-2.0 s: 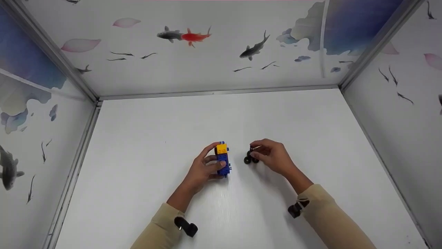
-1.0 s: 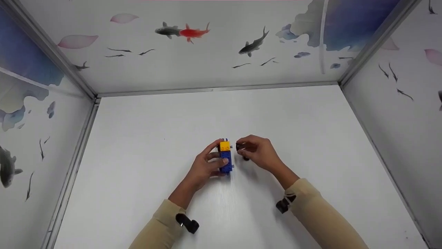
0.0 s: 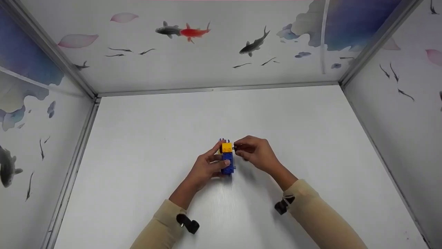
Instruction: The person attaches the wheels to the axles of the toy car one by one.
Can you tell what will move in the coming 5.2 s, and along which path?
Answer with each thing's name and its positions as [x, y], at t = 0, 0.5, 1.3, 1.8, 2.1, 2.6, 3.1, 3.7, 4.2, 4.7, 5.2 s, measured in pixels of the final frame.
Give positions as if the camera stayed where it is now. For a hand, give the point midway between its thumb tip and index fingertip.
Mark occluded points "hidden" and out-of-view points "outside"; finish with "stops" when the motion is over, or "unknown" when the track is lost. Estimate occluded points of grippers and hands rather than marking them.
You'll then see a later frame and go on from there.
right hand: [238, 149] [238, 150] [238, 149] [238, 149] [238, 149] [239, 150] [247, 151] [257, 155] [256, 159] stops

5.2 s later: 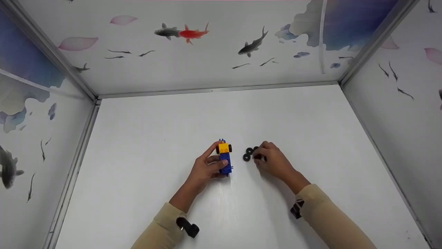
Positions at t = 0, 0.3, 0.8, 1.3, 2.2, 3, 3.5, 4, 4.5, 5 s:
black toy wheel: [265, 158] [265, 158] [265, 158] [267, 156] [254, 152] [242, 156] [238, 158] stops
right hand: [257, 160] [257, 159] [263, 158] [266, 156] [254, 154] [244, 158] [240, 161] stops

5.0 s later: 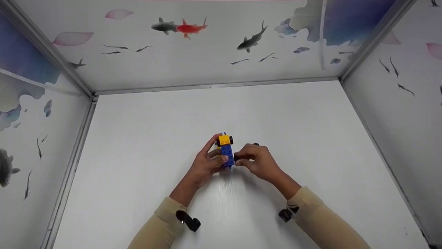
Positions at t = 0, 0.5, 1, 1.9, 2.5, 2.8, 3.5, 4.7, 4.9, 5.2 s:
blue and yellow toy car: [227, 151] [228, 149] [227, 149] [225, 149] [208, 147] [203, 151] stops
black toy wheel: [231, 140] [233, 139] [233, 139] [231, 140] [213, 140] [209, 144] [206, 144] hidden hidden hidden
black toy wheel: [235, 157] [237, 156] [236, 157] [233, 158] [215, 157] [209, 161] [208, 159] hidden hidden hidden
left hand: [227, 145] [228, 144] [228, 144] [228, 150] [213, 148] [208, 151] [207, 147] [234, 152] stops
right hand: [237, 160] [238, 159] [238, 159] [235, 160] [244, 158] [247, 158] [252, 156] [255, 155] stops

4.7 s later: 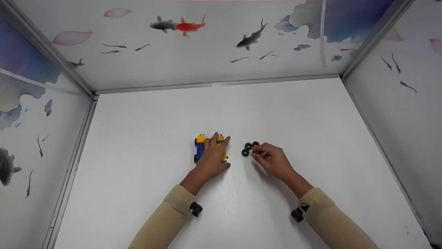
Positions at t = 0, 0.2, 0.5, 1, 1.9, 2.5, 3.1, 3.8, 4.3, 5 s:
black toy wheel: hidden hidden [256, 152] [256, 152] [256, 152] [256, 152] [256, 151] [255, 145] [249, 140] [242, 137]
left hand: [234, 151] [233, 151] [232, 151] [235, 149] [238, 146] [236, 142] [232, 139] stops
right hand: [255, 154] [255, 154] [257, 154] [258, 155] [258, 154] [258, 154] [258, 154] [256, 146] [250, 142] [243, 140]

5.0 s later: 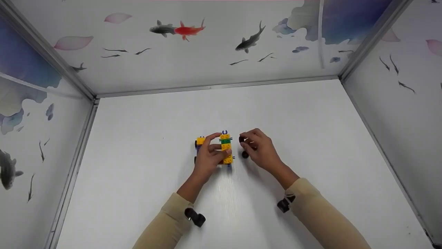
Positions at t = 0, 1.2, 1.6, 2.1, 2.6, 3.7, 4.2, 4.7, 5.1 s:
black toy wheel: [242, 139] [236, 139] [236, 140] [235, 142] [236, 140] [230, 137] stops
right hand: [243, 142] [237, 141] [238, 143] [237, 143] [238, 142] [245, 155] [247, 151] [249, 148] [247, 147]

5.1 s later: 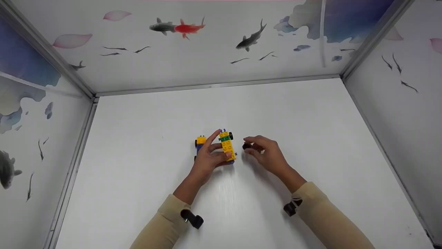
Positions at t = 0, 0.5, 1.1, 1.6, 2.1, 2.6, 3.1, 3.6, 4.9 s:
black toy wheel: [247, 146] [244, 147] [240, 151] [240, 153] stops
right hand: [247, 147] [244, 148] [241, 153] [242, 154] [239, 156] stops

